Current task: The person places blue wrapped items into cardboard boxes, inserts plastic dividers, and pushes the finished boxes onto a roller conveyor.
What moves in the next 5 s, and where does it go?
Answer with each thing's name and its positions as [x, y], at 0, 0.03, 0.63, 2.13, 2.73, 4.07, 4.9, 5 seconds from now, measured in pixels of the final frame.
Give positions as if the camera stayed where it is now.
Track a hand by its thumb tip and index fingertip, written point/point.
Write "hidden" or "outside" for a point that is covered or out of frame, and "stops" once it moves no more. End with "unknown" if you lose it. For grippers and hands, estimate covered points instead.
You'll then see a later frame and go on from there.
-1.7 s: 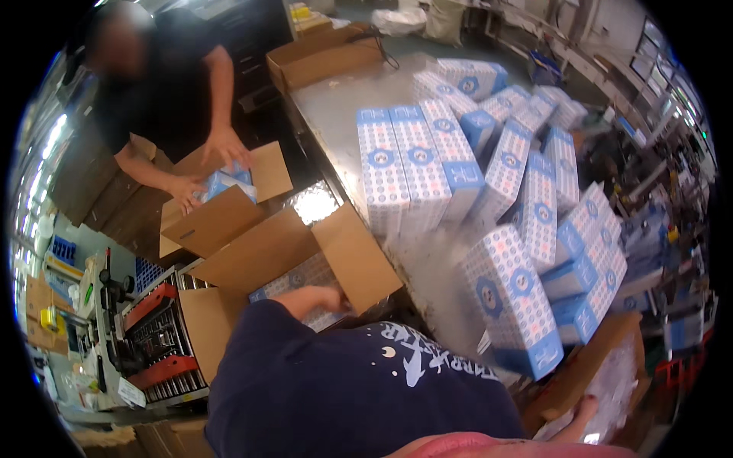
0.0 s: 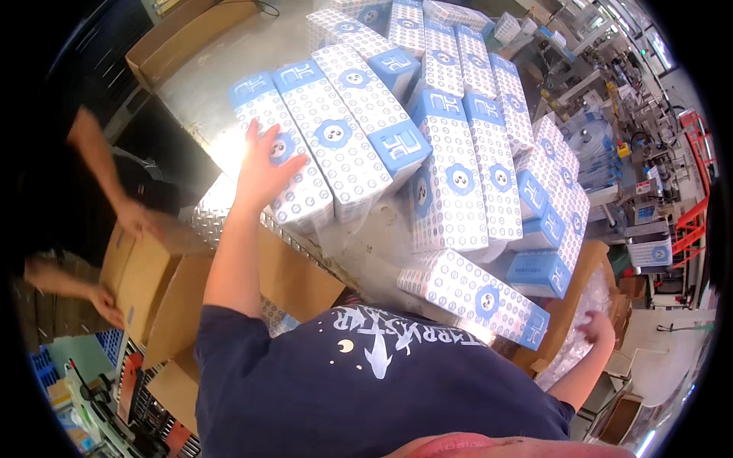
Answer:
brown cardboard box: [252, 309] [252, 309] [252, 309] [216, 360] [216, 350] [150, 376] [130, 422] [135, 437]
three blue and white wrapped packs: [330, 137] [329, 135] [326, 154] [217, 365] [213, 370] hidden hidden hidden
left hand: [302, 158]/[276, 127] [302, 157]/[274, 124] [263, 175]/[275, 175] [194, 432]/[178, 414] [250, 449]/[228, 429] [152, 385]/[133, 374] [142, 415]/[129, 419] [148, 424]/[136, 429]
right hand: [583, 312]/[586, 299] [580, 290]/[583, 278] [375, 115]/[363, 138] [254, 342]/[231, 317] [230, 281]/[216, 266] [152, 353]/[143, 329] [251, 364]/[251, 358] [274, 342]/[275, 337]

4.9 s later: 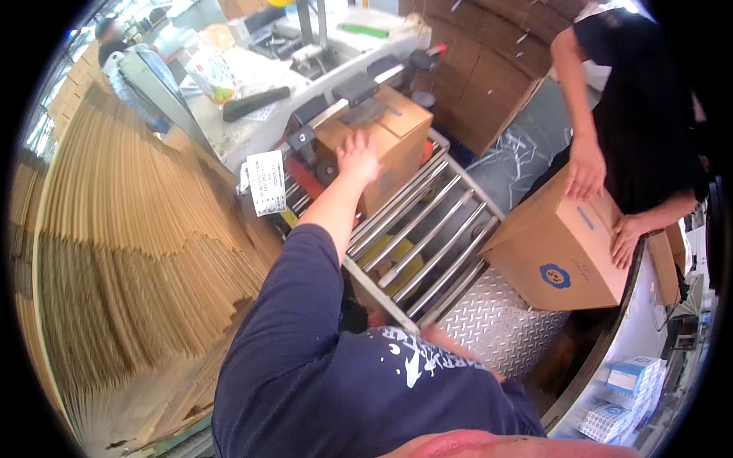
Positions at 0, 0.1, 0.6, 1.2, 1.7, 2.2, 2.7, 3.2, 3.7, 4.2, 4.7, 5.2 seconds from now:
brown cardboard box: [376, 143] [362, 147] [379, 306] hidden hidden hidden hidden hidden hidden hidden hidden hidden
brown cardboard box: hidden hidden hidden [534, 419] [547, 345] [567, 343] [551, 386] [524, 355] [508, 346] [506, 343] [525, 354] [505, 329]
left hand: [382, 170]/[371, 136] [379, 183]/[365, 148] [79, 381]/[53, 362] outside [575, 298]/[581, 256] [554, 266]/[525, 239] [503, 360]/[527, 303] [473, 423]/[502, 394] [468, 325]/[490, 283] [410, 275]/[415, 265] [489, 317]/[498, 297] [447, 279]/[449, 262]
right hand: [423, 331]/[424, 328] [440, 354]/[442, 352] [480, 379]/[480, 373] [543, 434]/[541, 407] [582, 413]/[601, 384] [594, 412]/[592, 422] [594, 423]/[614, 396] [513, 420]/[526, 391] [528, 381]/[544, 364] [555, 394]/[550, 381] [540, 399]/[553, 385] [529, 399]/[542, 385]

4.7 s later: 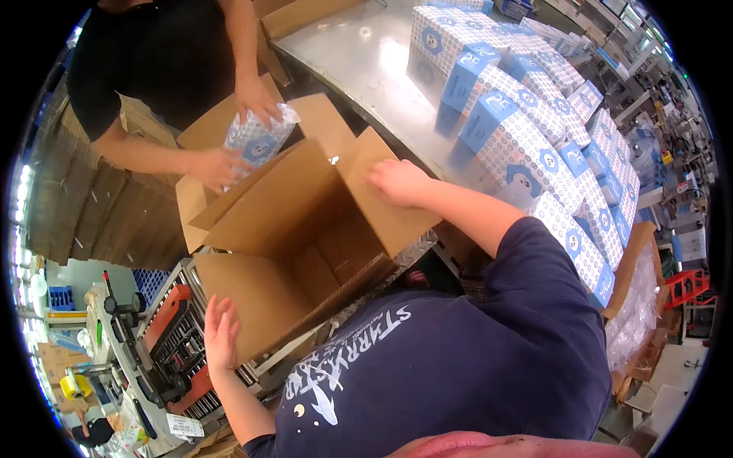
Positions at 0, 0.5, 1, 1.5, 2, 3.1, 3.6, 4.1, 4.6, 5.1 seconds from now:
brown cardboard box: [304, 246] [305, 245] [342, 241] stops
three blue and white wrapped packs: [515, 126] [515, 126] [522, 106] [525, 106] [483, 119] [352, 269] stops
clear plastic dividers: hidden hidden hidden hidden hidden hidden hidden [613, 319] [602, 197] [343, 220]
left hand: [232, 314]/[226, 296] [257, 300]/[247, 294] [372, 241]/[356, 220] [489, 109]/[459, 91] [438, 108]/[430, 110] [329, 240]/[317, 224] [333, 301]/[343, 266] [356, 275]/[350, 256] [385, 202]/[382, 176] [311, 224]/[312, 208]
right hand: [379, 209]/[370, 186] [384, 218]/[377, 195] [484, 123]/[480, 91] [540, 107]/[546, 83] [514, 98]/[500, 108] [532, 238]/[522, 205] [606, 323]/[605, 327] [609, 309]/[608, 309] [609, 201]/[603, 191] [362, 204]/[352, 210]

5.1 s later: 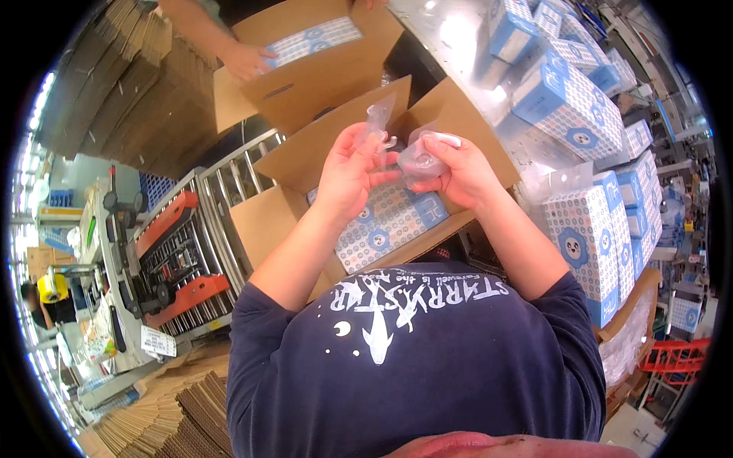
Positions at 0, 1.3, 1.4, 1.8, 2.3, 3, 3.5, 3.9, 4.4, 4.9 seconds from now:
clear plastic dividers: [407, 149] [348, 166] [343, 186] hidden hidden hidden hidden hidden hidden hidden
three blue and white wrapped packs: [584, 235] [584, 235] [584, 235] [590, 253] [581, 182] [585, 178] [585, 152] [586, 180] [592, 117] [342, 214]
left hand: [374, 141]/[374, 128] [351, 172]/[340, 170] [349, 175]/[336, 171] [362, 182]/[342, 177] [458, 150]/[461, 141] [562, 115]/[570, 95] [517, 123]/[513, 79] [536, 165]/[531, 127] [428, 33]/outside [348, 213]/[341, 157]
right hand: [432, 138]/[417, 142] [610, 342]/[605, 354] [615, 345]/[616, 354] [599, 262]/[615, 231] [576, 185]/[588, 157] [640, 305]/[653, 294] [581, 172]/[593, 148] [606, 198]/[595, 187] [578, 168]/[575, 135] [402, 183]/[377, 130]

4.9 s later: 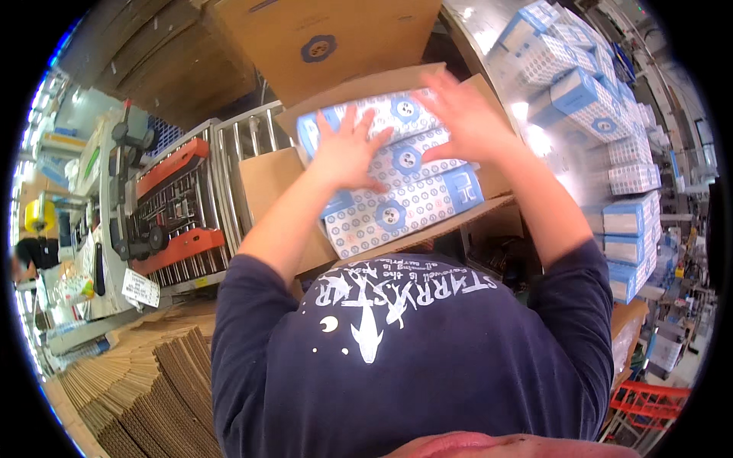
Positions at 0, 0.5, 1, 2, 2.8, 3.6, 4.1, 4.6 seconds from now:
brown cardboard box: [378, 177] [387, 159] [374, 152] [262, 159] [171, 184] [151, 233] hidden hidden
three blue and white wrapped packs: [389, 172] [415, 152] [415, 152] hidden hidden hidden hidden hidden
brown cardboard box: hidden hidden hidden hidden hidden outside outside [409, 153]
left hand: [376, 183]/[380, 127] [336, 199]/[326, 174] [370, 194]/[337, 150] [219, 142]/[205, 128] [194, 186]/[173, 176] [118, 442]/[116, 454] [554, 334]/[548, 408] [312, 55]/[271, 24]
right hand: [438, 161]/[425, 107] [457, 126]/[453, 102] [414, 132]/[400, 123] [300, 141]/[325, 115] [373, 224]/[375, 220] [443, 219]/[440, 211] [452, 148]/[441, 139] [461, 187]/[415, 134]

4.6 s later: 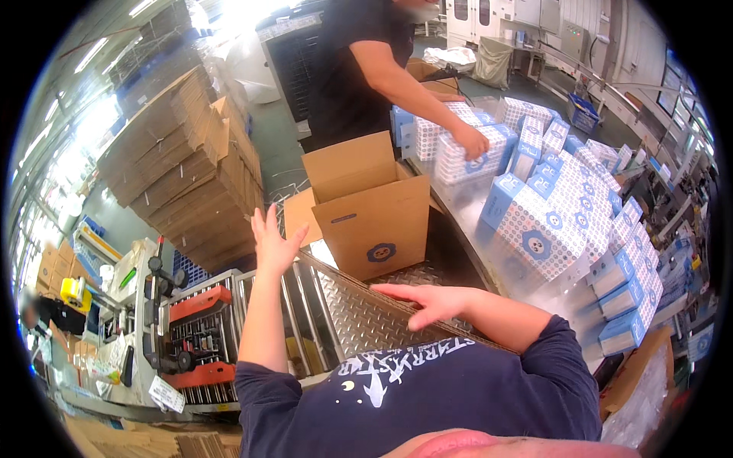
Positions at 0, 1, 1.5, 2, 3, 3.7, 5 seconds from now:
brown cardboard box: [384, 300] [382, 253] [388, 275] [365, 288] [405, 290] [392, 289] [392, 289]
three blue and white wrapped packs: [544, 223] [544, 223] [544, 223] [544, 223] [544, 223] [542, 234] [523, 200]
left hand: [303, 231]/[271, 205] [358, 336]/[358, 286] [296, 318]/[305, 301] [240, 326]/[248, 321] [359, 328]/[364, 310] [377, 325]/[358, 303] [472, 269]/[473, 246]
right hand: [406, 322]/[376, 288] [407, 237]/[392, 223] [435, 265]/[426, 240] [440, 233]/[421, 236] [496, 305]/[502, 272] [577, 207]/[587, 194] [546, 270]/[548, 248]

